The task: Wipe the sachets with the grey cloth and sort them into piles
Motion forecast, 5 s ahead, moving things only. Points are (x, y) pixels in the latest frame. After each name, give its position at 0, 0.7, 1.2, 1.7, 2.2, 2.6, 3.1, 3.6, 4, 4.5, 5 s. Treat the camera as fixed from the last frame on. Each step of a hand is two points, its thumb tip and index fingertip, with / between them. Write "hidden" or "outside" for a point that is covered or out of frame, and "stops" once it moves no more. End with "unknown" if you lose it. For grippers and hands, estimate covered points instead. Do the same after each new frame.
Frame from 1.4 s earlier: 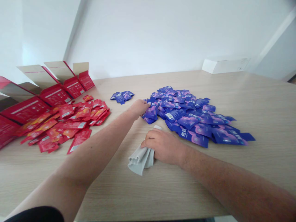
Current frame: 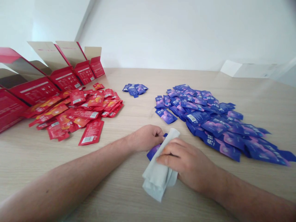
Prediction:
folded light grey cloth: (160, 166) (161, 165) (164, 156) (163, 161) (163, 158) (161, 169) (165, 154) (161, 167) (162, 163) (164, 158) (163, 160)
right hand: (165, 163)/(158, 160) (166, 162)/(159, 159) (168, 155)/(161, 153) (167, 159)/(161, 156) (168, 157)/(162, 154) (166, 163)/(160, 160) (168, 155)/(163, 152) (167, 161)/(161, 159) (167, 160)/(161, 157) (168, 157)/(162, 154) (168, 158)/(162, 155)

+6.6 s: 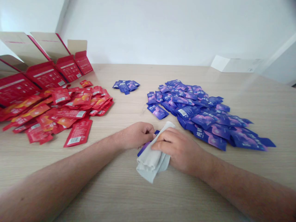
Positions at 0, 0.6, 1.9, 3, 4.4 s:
folded light grey cloth: (154, 155) (153, 158) (156, 151) (153, 158) (168, 132)
right hand: (158, 153)/(154, 150) (158, 155)/(153, 153) (159, 151)/(154, 148) (159, 153)/(153, 152) (174, 130)/(168, 124)

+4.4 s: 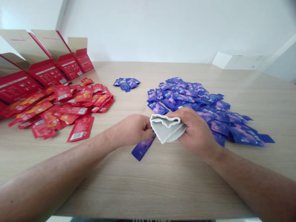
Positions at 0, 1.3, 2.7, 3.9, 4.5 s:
folded light grey cloth: (167, 128) (164, 132) (150, 160) (154, 147) (152, 154)
blue and purple sachet: (144, 146) hidden (146, 145) (151, 146) (148, 143)
right hand: (173, 125)/(167, 119) (170, 129)/(162, 123) (155, 154)/(149, 152) (156, 149)/(151, 146) (156, 151)/(151, 149)

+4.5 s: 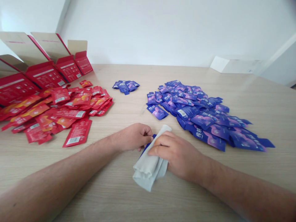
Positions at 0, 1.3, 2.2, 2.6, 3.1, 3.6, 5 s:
folded light grey cloth: (151, 160) (151, 160) (152, 161) (151, 160) (153, 153) (151, 161) (152, 157)

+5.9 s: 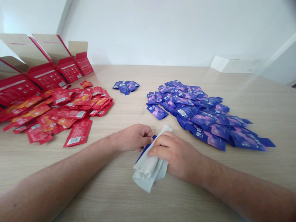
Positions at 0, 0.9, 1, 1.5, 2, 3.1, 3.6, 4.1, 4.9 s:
folded light grey cloth: (151, 162) (152, 155) (152, 155) (149, 167) (152, 158) (152, 158) (153, 154) (150, 163) (154, 153)

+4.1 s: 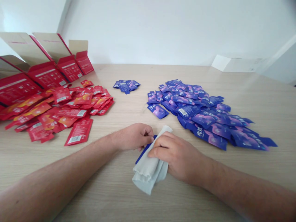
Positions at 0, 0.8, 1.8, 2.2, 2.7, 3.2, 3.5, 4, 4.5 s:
folded light grey cloth: (151, 162) (155, 152) (154, 153) (154, 152) (150, 162) (150, 161) (149, 166) (151, 156) (150, 157)
blue and purple sachet: (146, 150) (151, 151) (152, 152) (151, 152) (146, 149) (147, 148) (145, 151) (151, 149) (151, 150)

